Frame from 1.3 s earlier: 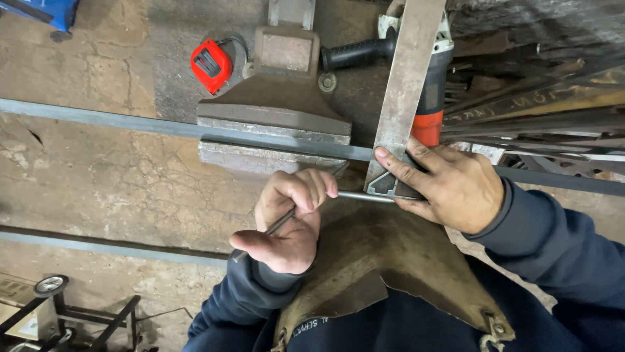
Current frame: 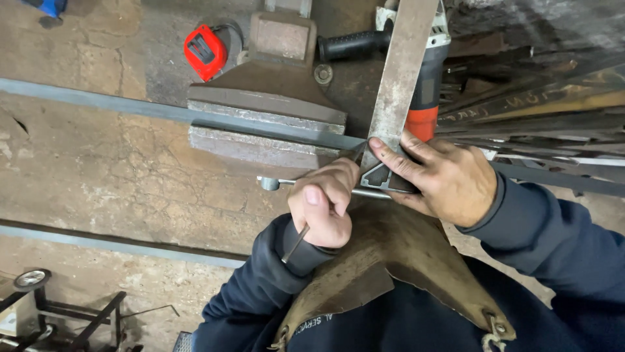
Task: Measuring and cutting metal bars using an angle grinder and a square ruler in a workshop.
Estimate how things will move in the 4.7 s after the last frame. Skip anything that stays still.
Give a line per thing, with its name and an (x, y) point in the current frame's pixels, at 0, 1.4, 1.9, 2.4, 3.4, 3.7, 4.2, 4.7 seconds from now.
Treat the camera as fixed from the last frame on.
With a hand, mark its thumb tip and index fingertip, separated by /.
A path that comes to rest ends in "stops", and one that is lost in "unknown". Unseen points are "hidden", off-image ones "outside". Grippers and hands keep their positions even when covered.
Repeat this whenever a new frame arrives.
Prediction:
steel try square: (400, 90) (120, 161) (189, 26) (178, 29) (156, 48) stops
thin metal scriber: (317, 213) (134, 205) (166, 79) (184, 57) (168, 54) stops
orange and black angle grinder: (428, 76) (428, 76) (428, 76) (428, 76) (458, 223) (417, 292) (309, 296) (344, 244)
left hand: (311, 190)/(337, 210) (99, 192)/(107, 190) (148, 80)/(151, 83) (166, 90)/(138, 61) (305, 252)/(300, 238) outside/(399, 300) (414, 285)/(398, 261) (423, 178)/(396, 161)
right hand: (397, 204)/(369, 144) (328, 198)/(349, 167) (332, 219)/(348, 194) (408, 169)/(430, 161) (444, 251)/(460, 228) (401, 347)/(427, 316) outside outside

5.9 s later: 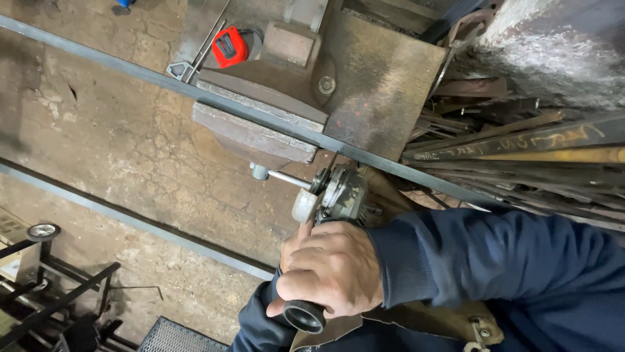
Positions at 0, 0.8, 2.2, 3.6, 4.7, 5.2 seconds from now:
orange and black angle grinder: (337, 205) (337, 205) (344, 225) (346, 226) stops
short flat steel bar piece: (469, 196) (469, 196) (467, 204) stops
left hand: (324, 233)/(310, 212) (335, 239)/(311, 205) (358, 262)/(339, 226) (359, 259)/(337, 222) (362, 260)/(341, 225) (366, 261)/(341, 223)
right hand: (276, 317)/(312, 289) (277, 325)/(296, 285) (454, 213)/(474, 207) (449, 215)/(469, 207) (452, 216)/(473, 209) (452, 217)/(469, 205)

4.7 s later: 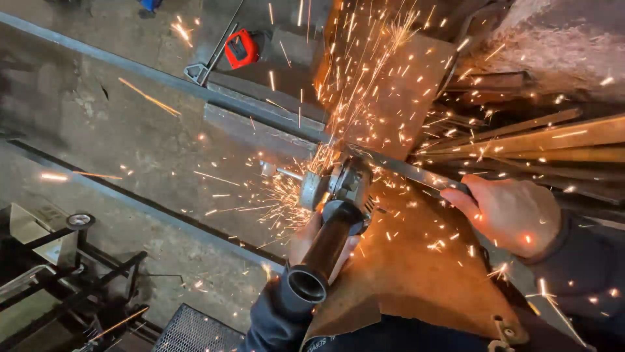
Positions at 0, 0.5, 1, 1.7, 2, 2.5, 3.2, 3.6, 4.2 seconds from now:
orange and black angle grinder: (342, 205) (343, 203) (345, 203) (319, 254) (306, 279) (287, 297) (279, 282) (292, 269) (281, 283)
short flat steel bar piece: (464, 190) (467, 190) (467, 191) (453, 225) (438, 271) (407, 298) (433, 283) (446, 270) (382, 134)
left hand: (356, 239)/(337, 205) (358, 238)/(336, 202) (358, 233)/(347, 202) (311, 283)/(309, 247) (291, 303)/(296, 269) (268, 324)/(276, 300) (263, 301)/(276, 281) (274, 284)/(294, 265) (284, 331)/(275, 268)
right hand: (448, 197)/(472, 191) (448, 198)/(468, 187) (448, 197)/(465, 186) (456, 220)/(489, 223) (450, 260)/(479, 260) (424, 283)/(449, 283) (454, 280)/(461, 285) (464, 277)/(463, 280) (384, 133)/(391, 108)

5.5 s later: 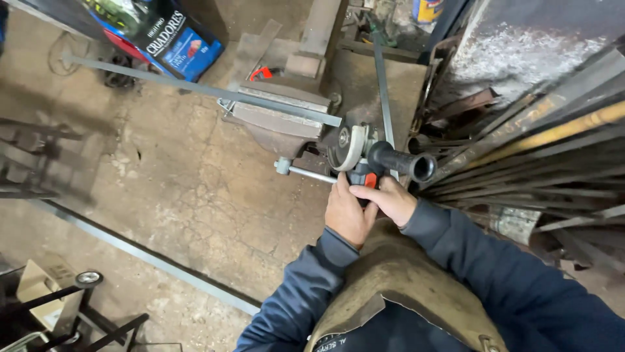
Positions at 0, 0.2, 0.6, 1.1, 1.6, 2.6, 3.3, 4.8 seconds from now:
orange and black angle grinder: (363, 168) (363, 166) (360, 175) (348, 202) (300, 240) (408, 106) (383, 91) hidden
short flat steel bar piece: (385, 103) (385, 103) (385, 103) (385, 103) (381, 117) (513, 107) (367, 100) (21, 251)
left hand: (374, 202)/(340, 171) (374, 200)/(339, 171) (370, 207)/(335, 179) (345, 229)/(331, 203) (320, 269)/(311, 232) (415, 104)/(414, 101) (379, 166)/(387, 142) (55, 266)/(75, 266)
right hand: (356, 192)/(351, 186) (354, 192)/(349, 187) (351, 200)/(345, 195) (351, 233)/(344, 213) (390, 167)/(397, 182) (517, 229)/(505, 237) (420, 210)/(419, 212) (14, 249)/outside

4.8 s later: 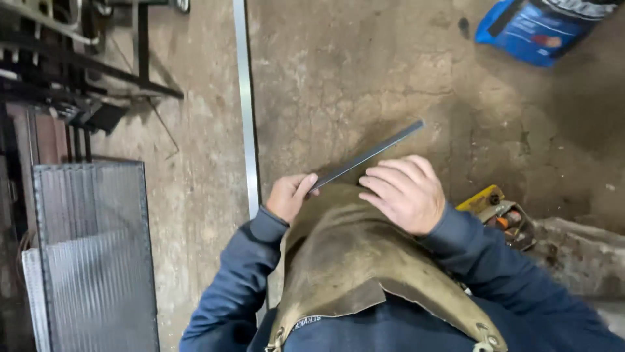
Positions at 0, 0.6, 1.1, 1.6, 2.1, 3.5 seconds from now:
short flat steel bar piece: (342, 170) outside outside outside outside outside
left hand: (312, 180)/(315, 191) outside/(275, 31) outside outside outside outside
right hand: (364, 198)/(364, 180) outside outside outside outside outside

